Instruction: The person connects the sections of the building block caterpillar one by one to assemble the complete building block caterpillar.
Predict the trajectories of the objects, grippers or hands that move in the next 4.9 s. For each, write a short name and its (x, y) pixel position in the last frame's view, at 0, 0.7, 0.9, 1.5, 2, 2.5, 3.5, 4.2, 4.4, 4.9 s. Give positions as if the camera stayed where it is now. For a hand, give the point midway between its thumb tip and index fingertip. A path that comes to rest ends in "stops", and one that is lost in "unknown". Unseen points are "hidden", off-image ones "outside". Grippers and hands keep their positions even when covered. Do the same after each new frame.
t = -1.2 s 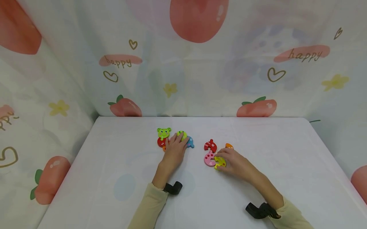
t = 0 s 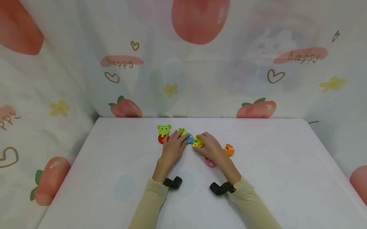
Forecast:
right hand: (201, 142) (200, 143) (200, 143) (198, 142) (197, 144) (212, 146) (225, 158) (217, 147) stops

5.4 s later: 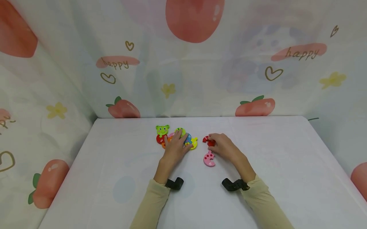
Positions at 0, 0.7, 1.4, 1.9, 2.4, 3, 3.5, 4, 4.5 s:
red caterpillar block: (209, 141) (198, 137) stops
pink caterpillar block: (209, 159) (209, 159) (209, 159) (209, 159) (209, 159) (209, 159) (209, 158) (213, 154) (212, 143)
right hand: (214, 143) (202, 139) (202, 141) (215, 148) (232, 160) (226, 162) (213, 161) (218, 158) (215, 144)

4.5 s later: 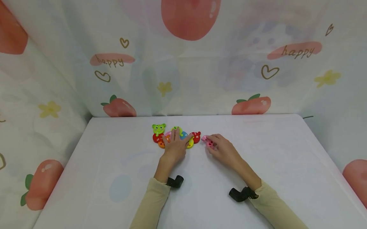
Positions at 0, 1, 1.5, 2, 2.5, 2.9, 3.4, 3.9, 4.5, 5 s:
caterpillar front section with green head: (169, 135) (169, 135) (169, 135) (169, 135) (169, 135) (169, 135) (169, 135) (169, 135) (180, 137) (181, 136)
yellow caterpillar block: (190, 144) (190, 144) (190, 144) (190, 144) (190, 144) (190, 144) (190, 144) (190, 144) (200, 142) (201, 142)
red caterpillar block: (195, 137) (195, 137) (195, 137) (195, 137) (195, 137) (195, 137) (195, 137) (195, 137) (206, 136) (207, 136)
pink caterpillar block: (209, 142) (201, 132) (201, 133) (201, 133) (201, 133) (201, 133) (201, 133) (201, 133) (211, 130) (212, 130)
orange caterpillar tail block: hidden hidden hidden (226, 149) (218, 145) (207, 137) (206, 137) (206, 138) (217, 137) (218, 136)
right hand: (212, 142) (206, 132) (215, 137) (233, 155) (223, 150) (212, 142) (209, 141) (210, 142) (222, 139) (222, 139)

